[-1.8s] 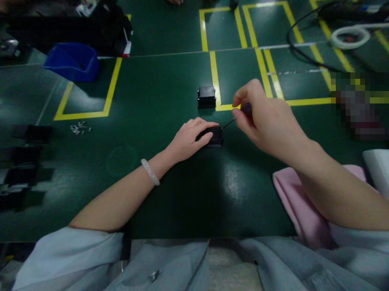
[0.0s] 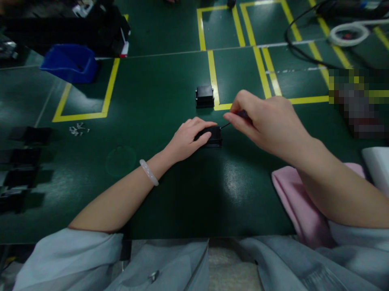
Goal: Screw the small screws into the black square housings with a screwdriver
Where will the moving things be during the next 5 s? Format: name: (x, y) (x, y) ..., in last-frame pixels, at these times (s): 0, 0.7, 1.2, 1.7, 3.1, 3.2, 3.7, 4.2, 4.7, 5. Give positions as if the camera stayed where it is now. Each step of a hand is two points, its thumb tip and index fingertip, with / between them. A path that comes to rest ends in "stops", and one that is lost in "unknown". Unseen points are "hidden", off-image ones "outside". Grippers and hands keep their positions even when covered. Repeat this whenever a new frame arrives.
right hand: (228, 116)/(230, 111) (236, 113)/(230, 105) (233, 115)/(231, 106) (233, 113)/(233, 110) (231, 115)/(231, 107) (230, 115)/(231, 109) (233, 114)/(232, 108) (234, 114)/(230, 104) (230, 116)/(232, 113) (230, 116)/(231, 112)

